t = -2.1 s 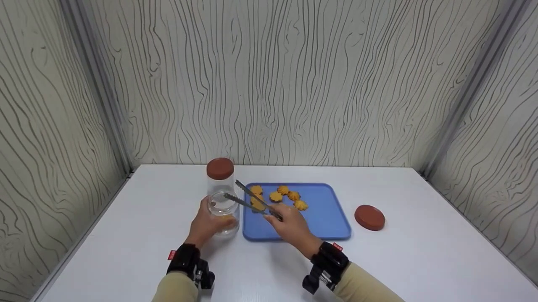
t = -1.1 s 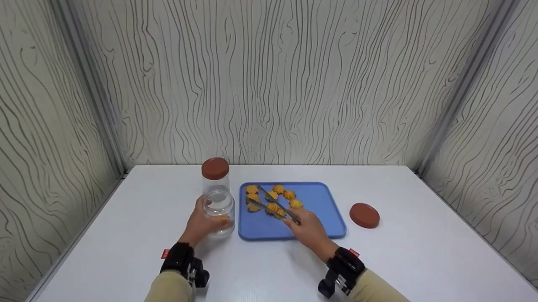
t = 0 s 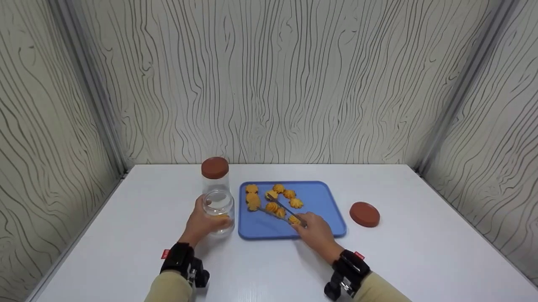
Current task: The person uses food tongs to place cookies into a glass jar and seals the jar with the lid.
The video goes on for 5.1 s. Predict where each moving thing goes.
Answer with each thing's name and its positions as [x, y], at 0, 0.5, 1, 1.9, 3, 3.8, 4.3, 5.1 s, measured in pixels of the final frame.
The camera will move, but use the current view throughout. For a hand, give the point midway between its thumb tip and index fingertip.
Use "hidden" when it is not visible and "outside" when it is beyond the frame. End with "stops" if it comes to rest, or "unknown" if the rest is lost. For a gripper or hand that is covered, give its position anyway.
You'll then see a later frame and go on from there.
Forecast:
metal food tongs: [282, 211] [285, 212] [286, 213] [285, 213] [293, 209] [295, 205] [293, 201] [286, 196]
golden swirl cookie: [272, 207] [272, 207] [272, 207] [271, 207] [274, 199] [275, 193] [274, 188] [266, 183]
right hand: [299, 228] [302, 229] [303, 228] [300, 230] [305, 226] [308, 222] [308, 218] [302, 213]

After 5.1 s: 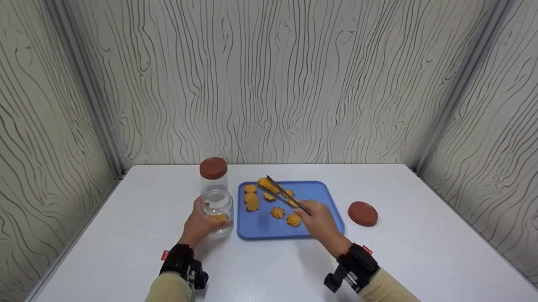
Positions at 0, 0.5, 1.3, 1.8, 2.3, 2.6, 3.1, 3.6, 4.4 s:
metal food tongs: [285, 196] [279, 196] [260, 201] [250, 202] [244, 202] [242, 202] [240, 202] [248, 200] [274, 203]
golden swirl cookie: [265, 183] [257, 183] [239, 189] [229, 191] [222, 191] [220, 191] [218, 192] [220, 219] hidden
right hand: [300, 213] [294, 215] [277, 218] [269, 218] [262, 219] [259, 218] [256, 220] [265, 216] [290, 219]

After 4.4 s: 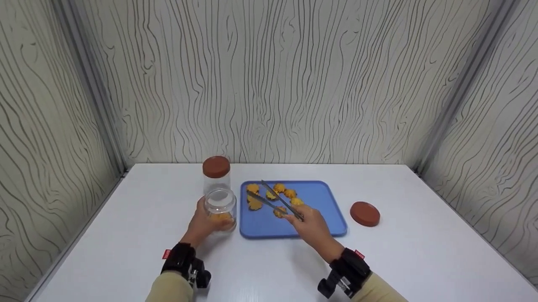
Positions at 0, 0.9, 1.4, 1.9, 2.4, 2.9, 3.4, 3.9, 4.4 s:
metal food tongs: [277, 202] [290, 207] [295, 212] [297, 214] [297, 217] [296, 218] [296, 217] [300, 212] [300, 210]
golden swirl cookie: [280, 212] [280, 212] [280, 212] [280, 212] [280, 212] [280, 212] [280, 210] [282, 202] [280, 197]
right hand: [293, 219] [304, 225] [309, 229] [311, 231] [312, 232] [311, 233] [311, 235] [313, 230] [312, 227]

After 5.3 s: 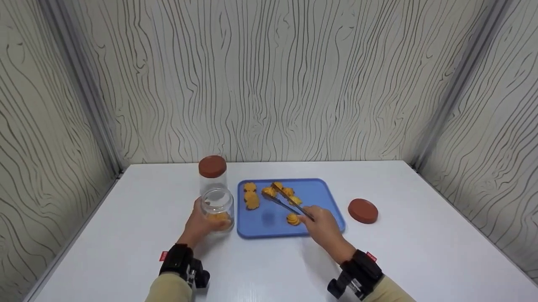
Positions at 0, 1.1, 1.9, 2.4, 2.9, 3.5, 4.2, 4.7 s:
metal food tongs: [290, 204] [264, 201] [253, 198] [246, 200] [252, 199] [278, 200] [302, 207] [307, 207]
golden swirl cookie: [270, 192] [243, 189] [232, 186] [224, 189] hidden hidden hidden hidden
right hand: [304, 220] [281, 218] [271, 214] [263, 216] [270, 216] [295, 218] [317, 224] [324, 225]

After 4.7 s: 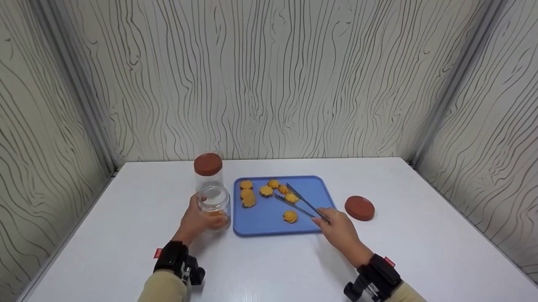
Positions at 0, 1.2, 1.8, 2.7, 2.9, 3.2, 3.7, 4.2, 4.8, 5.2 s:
metal food tongs: [303, 205] [308, 213] [308, 218] [309, 222] [308, 221] [308, 221] [310, 214] [299, 208] [272, 200] [256, 198]
golden swirl cookie: [290, 216] [290, 216] [290, 216] [290, 216] [290, 216] [291, 215] [290, 205] [278, 197] [251, 189] [235, 188]
right hand: [321, 223] [327, 231] [325, 235] [326, 240] [325, 240] [325, 239] [328, 232] [315, 225] [289, 217] [273, 216]

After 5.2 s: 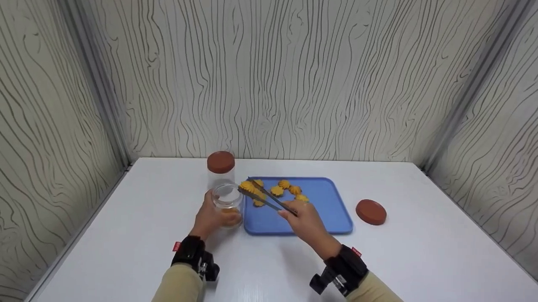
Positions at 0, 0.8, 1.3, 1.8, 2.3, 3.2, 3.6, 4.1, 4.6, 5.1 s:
metal food tongs: [268, 197] [255, 200] [251, 197] [261, 200] [283, 204] [315, 209] [322, 209] [334, 215] [341, 217] [346, 221]
golden swirl cookie: [247, 186] [234, 188] [229, 198] hidden hidden hidden hidden hidden hidden hidden
right hand: [285, 216] [271, 215] [269, 213] [279, 216] [301, 220] [332, 225] [340, 226] [352, 230] [360, 235] [365, 242]

